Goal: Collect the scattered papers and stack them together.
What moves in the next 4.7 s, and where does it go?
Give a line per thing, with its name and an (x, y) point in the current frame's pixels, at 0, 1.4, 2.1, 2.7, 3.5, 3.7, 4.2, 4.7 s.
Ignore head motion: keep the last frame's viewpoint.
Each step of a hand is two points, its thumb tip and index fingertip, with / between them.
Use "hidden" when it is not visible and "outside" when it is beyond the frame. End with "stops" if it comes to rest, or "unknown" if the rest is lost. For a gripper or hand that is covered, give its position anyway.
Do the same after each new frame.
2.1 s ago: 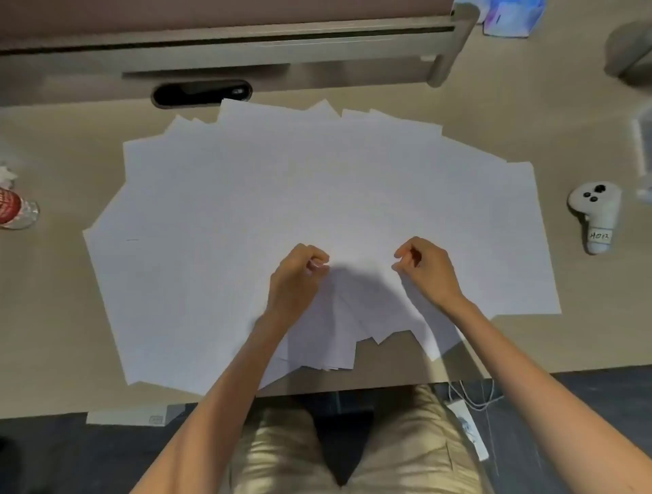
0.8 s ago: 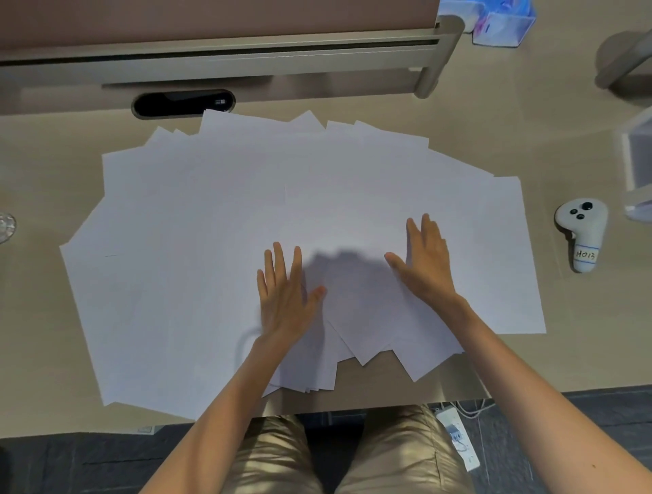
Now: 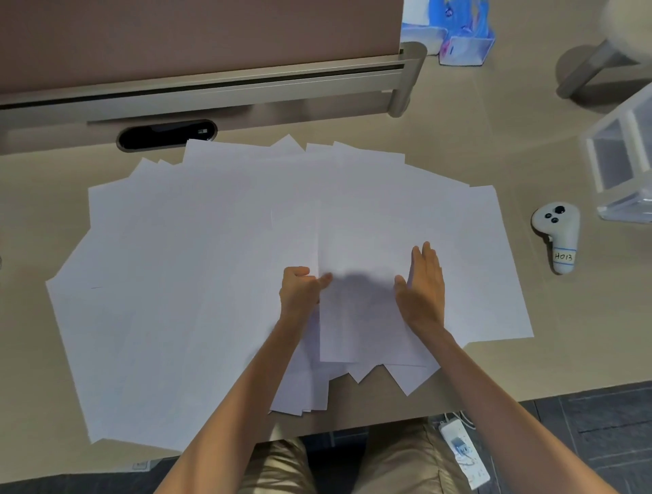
stack of white paper sheets: (375, 280) (323, 286) (286, 302) (263, 327) (266, 316) (261, 314) (265, 278) (300, 271)
left hand: (331, 275)/(311, 280) (277, 324)/(268, 325) (253, 316)/(261, 302) (207, 332)/(196, 332) (220, 335)/(225, 330) (216, 333)/(206, 343) (223, 311)/(222, 305) (225, 271)/(234, 264)
right hand: (403, 275)/(421, 246) (354, 272)/(360, 264) (322, 295)/(330, 278) (310, 336)/(324, 322) (310, 327)/(307, 305) (308, 326)/(303, 315) (307, 306)/(300, 294) (348, 260)/(342, 252)

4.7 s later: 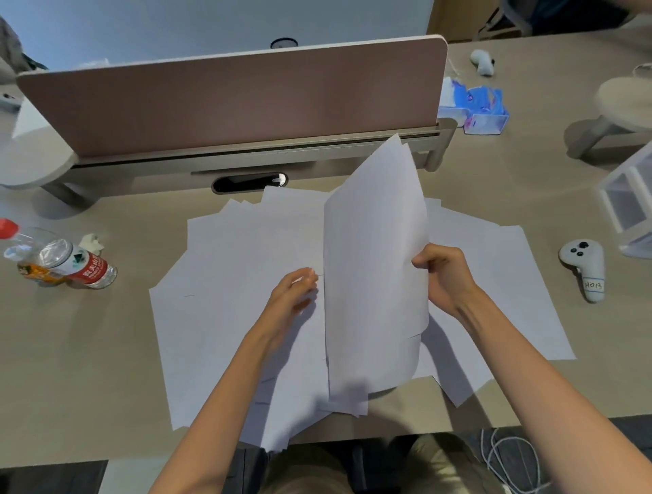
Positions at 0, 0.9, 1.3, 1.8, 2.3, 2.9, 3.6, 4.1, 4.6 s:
stack of white paper sheets: (375, 270) (390, 309) (431, 318) (439, 318) (442, 312) (397, 300) (340, 284) (278, 314) (255, 326)
left hand: (311, 273)/(315, 271) (358, 308)/(357, 302) (395, 324)/(393, 330) (409, 334)/(384, 340) (426, 326)/(413, 317) (377, 320)/(364, 311) (301, 287)/(300, 278) (236, 317)/(228, 312) (215, 321)/(196, 322)
right hand: (413, 262)/(409, 255) (429, 293)/(453, 293) (464, 288)/(472, 290) (472, 296)/(479, 285) (492, 288)/(485, 288) (462, 275)/(457, 263) (374, 282)/(367, 270) (313, 315)/(319, 315) (291, 329)/(308, 322)

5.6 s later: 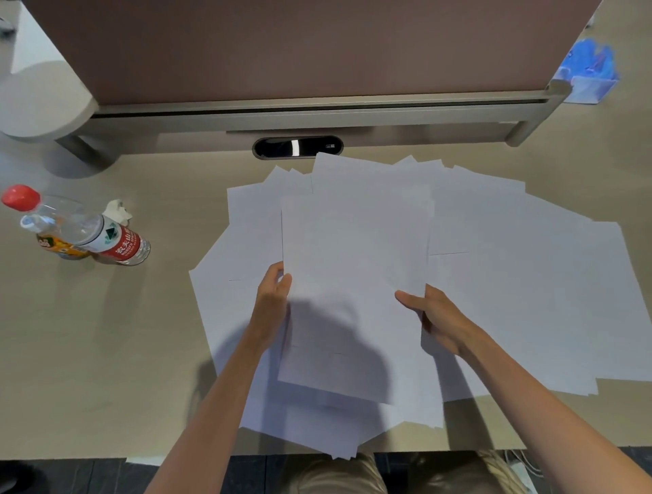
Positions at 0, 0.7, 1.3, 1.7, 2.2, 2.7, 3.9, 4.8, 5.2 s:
stack of white paper sheets: (351, 290) (369, 282) (374, 266) (375, 266) (393, 272) (388, 265) (380, 275) (385, 281) (364, 271)
white paper sheet: (280, 239) (280, 239) (276, 237) (276, 240) (276, 238) (264, 170) hidden hidden hidden
left hand: (288, 275)/(299, 266) (331, 253)/(330, 270) (257, 229)/(226, 230) (250, 228)/(238, 232) (238, 243)/(238, 236) (198, 166)/(207, 157) (339, 304)/(337, 304) (347, 271)/(353, 282) (337, 262)/(322, 269)
right hand: (395, 294)/(388, 284) (392, 272)/(392, 267) (403, 271)/(408, 265) (403, 274)/(408, 265) (415, 274)/(430, 270) (414, 271)/(429, 272) (416, 282)/(426, 283) (430, 294)/(424, 270) (413, 265)/(419, 263)

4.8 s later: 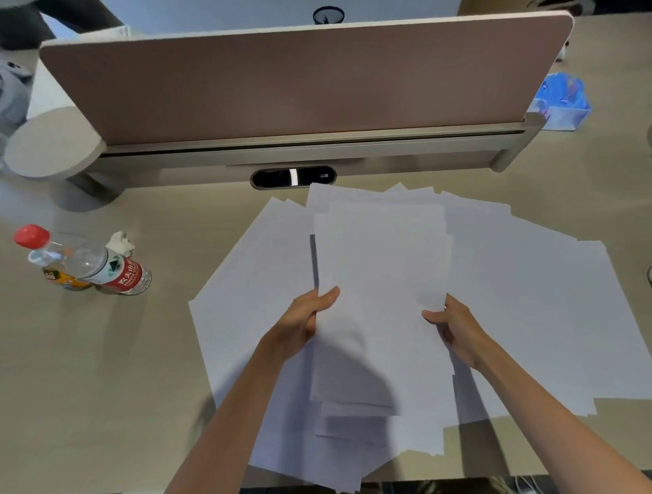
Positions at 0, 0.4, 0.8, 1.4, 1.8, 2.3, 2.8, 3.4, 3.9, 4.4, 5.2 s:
stack of white paper sheets: (379, 306) (358, 296) (353, 287) (351, 289) (353, 288) (346, 284) (359, 295) (380, 292) (404, 305) (429, 287) (466, 345)
white paper sheet: hidden hidden (387, 233) (401, 231) (402, 225) (401, 226) (422, 265) (425, 259) hidden hidden hidden
left hand: (341, 297)/(347, 308) (332, 288)/(318, 294) (323, 285)/(324, 286) (324, 284)/(320, 283) (325, 281)/(316, 286) (321, 284)/(322, 282) (332, 300)/(330, 296) (330, 289)/(324, 276) (350, 298)/(353, 302) (370, 305)/(364, 303) (439, 353)/(425, 342)
right hand: (424, 318)/(417, 293) (406, 289)/(411, 287) (421, 244)/(438, 229) (420, 220)/(434, 225) (412, 210)/(419, 211) (420, 197)/(424, 207) (449, 288)/(454, 282) (452, 282)/(468, 283) (450, 309)/(446, 336) (463, 308)/(455, 296) (529, 320)/(524, 314)

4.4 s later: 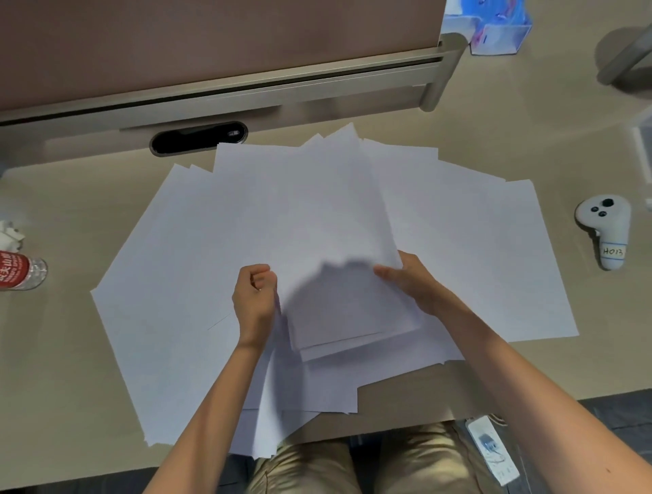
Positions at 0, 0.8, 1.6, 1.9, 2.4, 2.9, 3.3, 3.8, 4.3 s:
stack of white paper sheets: (341, 250) (378, 306) (375, 309) (354, 302) (345, 290) (364, 283) (377, 280) (381, 275) (369, 267)
white paper sheet: hidden hidden (427, 263) (424, 255) (412, 209) (430, 225) (439, 224) hidden hidden
left hand: (274, 276)/(270, 273) (346, 318)/(337, 307) (343, 325)/(331, 321) (327, 320)/(311, 318) (326, 311)/(311, 308) (345, 304)/(330, 309) (351, 299)/(358, 303) (352, 310)/(337, 299) (317, 299)/(298, 293)
right hand: (375, 269)/(369, 256) (443, 274)/(437, 269) (429, 253)/(439, 251) (442, 244)/(458, 244) (474, 229)/(464, 223) (458, 271)/(463, 273) (474, 278)/(486, 285) (464, 240)/(482, 245) (442, 212)/(461, 208)

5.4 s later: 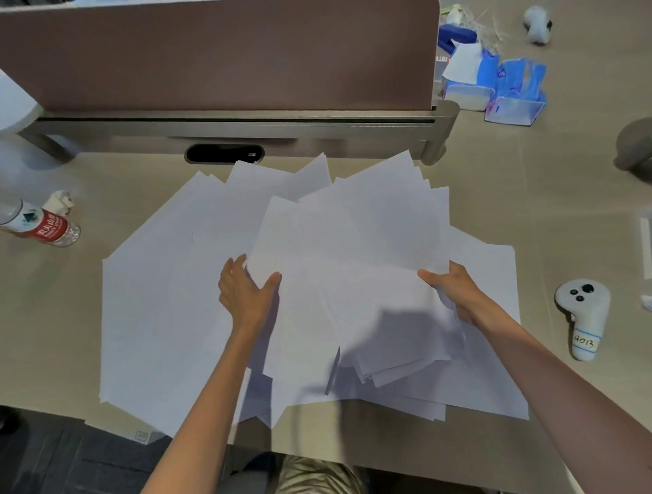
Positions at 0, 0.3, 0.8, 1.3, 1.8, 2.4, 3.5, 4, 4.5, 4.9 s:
stack of white paper sheets: (387, 270) (387, 273) (378, 289) (378, 290) (383, 282) (394, 267) (353, 280) (336, 292) (343, 291) (341, 289)
white paper sheet: (301, 285) (294, 289) (324, 293) (321, 291) hidden hidden hidden hidden hidden hidden
white paper sheet: hidden hidden hidden hidden (284, 234) (281, 227) (227, 170) (210, 199) (300, 286) hidden
left hand: (275, 273)/(242, 256) (262, 278)/(262, 276) (296, 283)/(294, 280) (301, 282)/(306, 278) (324, 258)/(325, 262) (290, 257)/(291, 266) (213, 215)/(222, 224) (167, 191)/(168, 207) (260, 259)/(258, 248) (290, 265)/(286, 246)
right hand: (418, 272)/(416, 259) (417, 275)/(418, 264) (403, 283)/(417, 276) (405, 278)/(429, 278) (398, 296)/(397, 291) (411, 287)/(407, 275) (374, 292)/(380, 281) (357, 300)/(365, 289) (388, 288)/(389, 301) (375, 280)/(404, 287)

